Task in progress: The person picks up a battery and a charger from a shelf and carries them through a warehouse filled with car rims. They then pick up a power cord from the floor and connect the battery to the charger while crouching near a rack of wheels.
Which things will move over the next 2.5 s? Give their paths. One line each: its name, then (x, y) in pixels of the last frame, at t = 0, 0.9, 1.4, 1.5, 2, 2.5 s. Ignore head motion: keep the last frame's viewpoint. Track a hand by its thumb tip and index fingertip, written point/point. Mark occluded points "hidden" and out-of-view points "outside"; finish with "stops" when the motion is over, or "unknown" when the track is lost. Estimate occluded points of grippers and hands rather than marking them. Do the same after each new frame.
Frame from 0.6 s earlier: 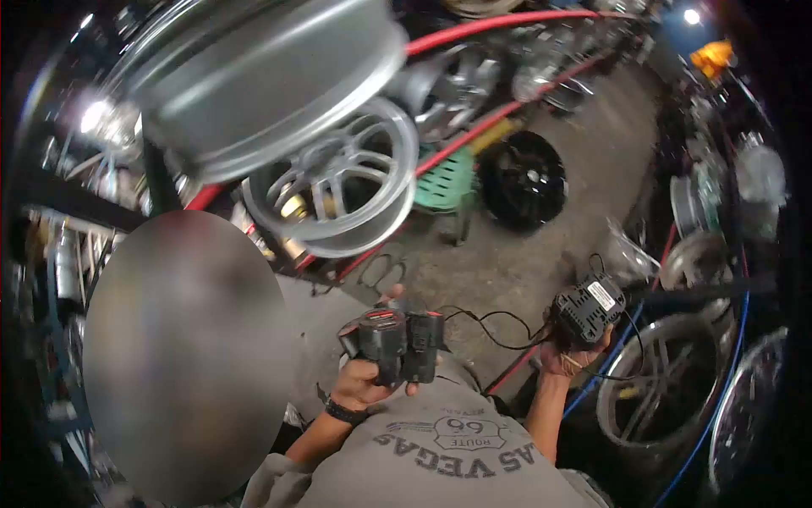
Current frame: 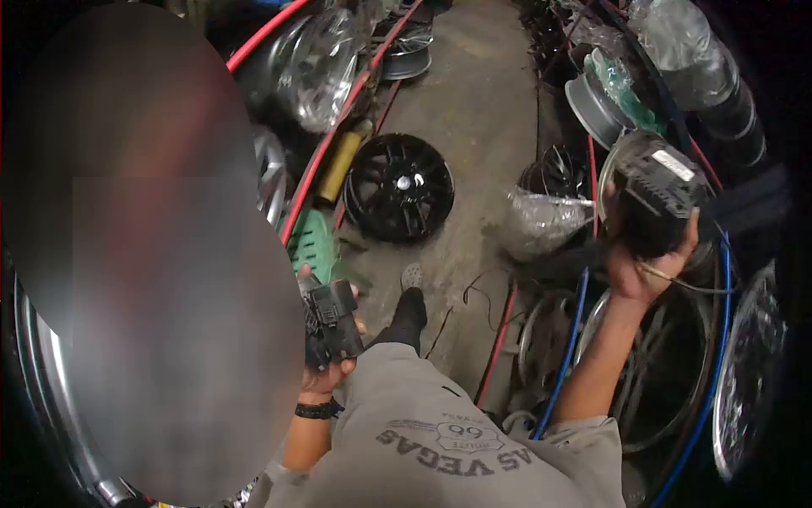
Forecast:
black and red battery packs: (330, 324) (471, 5) outside outside outside outside
black corded battery charger with white label: (657, 196) (575, 1) outside outside outside outside
left hand: (301, 361)/(310, 267) outside/(458, 3) outside outside outside outside
right hand: (698, 219)/(673, 173) (590, 1)/outside outside outside outside outside

